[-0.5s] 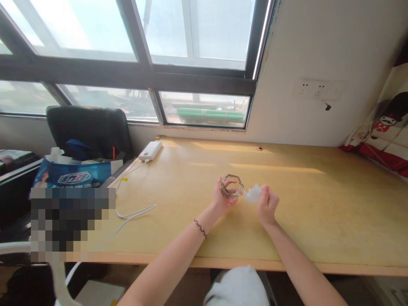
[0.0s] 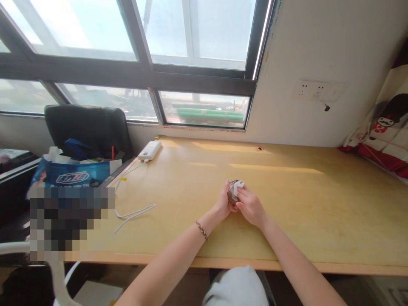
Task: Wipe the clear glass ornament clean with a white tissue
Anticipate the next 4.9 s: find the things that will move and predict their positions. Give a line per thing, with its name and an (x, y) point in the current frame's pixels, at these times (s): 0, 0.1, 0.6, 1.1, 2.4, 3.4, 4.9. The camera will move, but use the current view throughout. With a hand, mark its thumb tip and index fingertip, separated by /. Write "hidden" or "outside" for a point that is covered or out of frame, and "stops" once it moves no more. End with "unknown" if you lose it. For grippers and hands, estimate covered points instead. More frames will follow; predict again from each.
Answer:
clear glass ornament: (235, 192) (234, 191) (232, 189) (232, 190) (233, 188) (231, 181) (238, 189)
white tissue: (238, 189) (237, 187) (235, 188) (239, 189) (242, 177) (237, 179) (245, 184)
left hand: (229, 181)/(239, 191) (229, 181)/(239, 189) (225, 180)/(236, 185) (226, 180)/(239, 185) (224, 180)/(237, 186) (237, 187)/(227, 179) (233, 184)/(240, 182)
right hand: (236, 203)/(232, 199) (233, 203)/(232, 198) (249, 188)/(236, 192) (248, 199)/(238, 195) (250, 189)/(240, 185) (244, 192)/(238, 184) (245, 187)/(242, 188)

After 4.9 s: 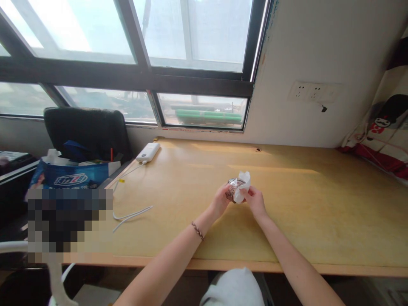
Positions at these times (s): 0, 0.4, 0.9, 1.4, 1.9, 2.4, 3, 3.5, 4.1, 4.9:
clear glass ornament: (235, 190) (243, 187) (241, 188) (240, 191) (243, 188) (240, 189) (241, 189) (247, 188) (243, 183) (228, 187)
white tissue: (242, 185) (250, 183) (246, 184) (243, 187) (248, 185) (246, 185) (246, 186) (252, 186) (247, 190) (241, 190)
left hand: (230, 185)/(238, 183) (234, 185)/(238, 182) (245, 199)/(238, 192) (241, 197)/(239, 189) (246, 200)/(239, 193) (243, 199)/(236, 191) (242, 197)/(239, 185) (246, 201)/(240, 186) (238, 189)/(243, 180) (217, 178)/(231, 180)
right hand: (242, 189)/(240, 190) (251, 188)/(248, 186) (249, 186)/(245, 188) (252, 191)/(249, 184) (250, 187)/(247, 194) (251, 189)/(247, 184) (253, 190)/(249, 186) (250, 187)/(248, 189) (248, 191)/(255, 176) (245, 193)/(241, 187)

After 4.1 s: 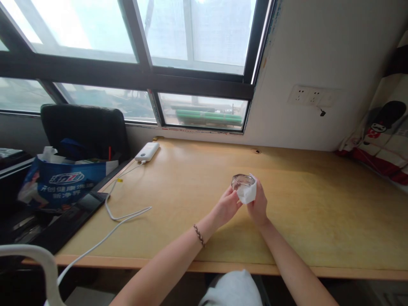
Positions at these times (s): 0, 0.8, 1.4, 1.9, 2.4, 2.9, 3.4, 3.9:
clear glass ornament: (242, 184) (228, 189) (229, 191) (230, 192) (233, 194) (224, 188) (228, 187) (225, 191)
white tissue: (247, 192) (240, 192) (234, 183) (242, 181) (239, 183) (232, 189) (223, 195) (240, 184)
left hand: (238, 190)/(243, 182) (217, 179)/(231, 181) (221, 181)/(234, 183) (221, 181)/(234, 184) (225, 183)/(237, 185) (215, 181)/(228, 181) (218, 181)/(228, 187) (218, 182)/(229, 183)
right hand: (248, 192)/(255, 178) (244, 195)/(240, 189) (239, 194)/(232, 186) (245, 189)/(238, 188) (243, 194)/(237, 189) (238, 201)/(232, 191) (227, 209)/(218, 199) (243, 191)/(239, 194)

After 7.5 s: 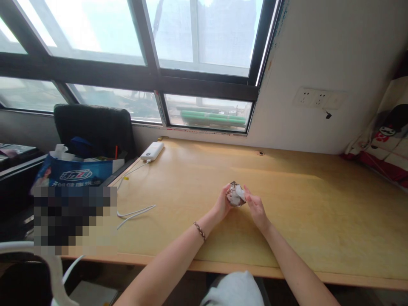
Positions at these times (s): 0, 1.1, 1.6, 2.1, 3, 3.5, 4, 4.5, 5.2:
clear glass ornament: (236, 194) (237, 185) (247, 186) (291, 176) (292, 174) stops
white tissue: (237, 195) (242, 208) (246, 211) (289, 190) (296, 190) (250, 197) (238, 201) (240, 200) (241, 190)
left hand: (230, 184)/(239, 188) (234, 188)/(236, 179) (242, 195)/(238, 179) (243, 198)/(244, 188) (244, 199)/(246, 192) (241, 190)/(246, 192) (233, 185)/(230, 194) (232, 185)/(232, 196) (237, 191)/(238, 189)
right hand: (246, 197)/(235, 199) (240, 197)/(240, 191) (242, 195)/(247, 196) (285, 178)/(291, 180) (290, 180)/(294, 179) (251, 188)/(247, 188) (242, 193)/(242, 186) (247, 189)/(242, 193) (250, 188)/(248, 185)

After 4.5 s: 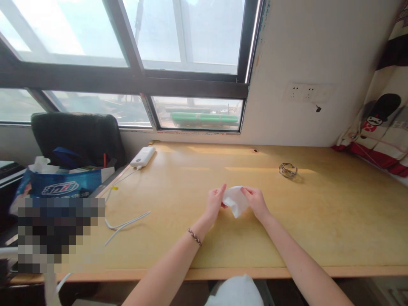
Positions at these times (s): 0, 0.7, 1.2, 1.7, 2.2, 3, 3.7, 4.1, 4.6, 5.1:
white tissue: (235, 201) (236, 190) (235, 192) (236, 189) (234, 190) (234, 188) (239, 192) (234, 200) (282, 192) (295, 197)
left hand: (226, 186)/(227, 198) (231, 192)/(233, 190) (224, 193)/(225, 192) (226, 189)/(230, 184) (226, 190)/(229, 187) (224, 188)/(226, 186) (224, 191)/(232, 187) (233, 193)/(232, 195) stops
right hand: (242, 189)/(237, 193) (244, 188)/(242, 185) (247, 193)/(247, 192) (247, 189)/(245, 185) (248, 189)/(244, 183) (247, 188)/(248, 185) (249, 185)/(251, 185) (241, 191)/(243, 182) (293, 186)/(295, 184) (293, 196)/(300, 192)

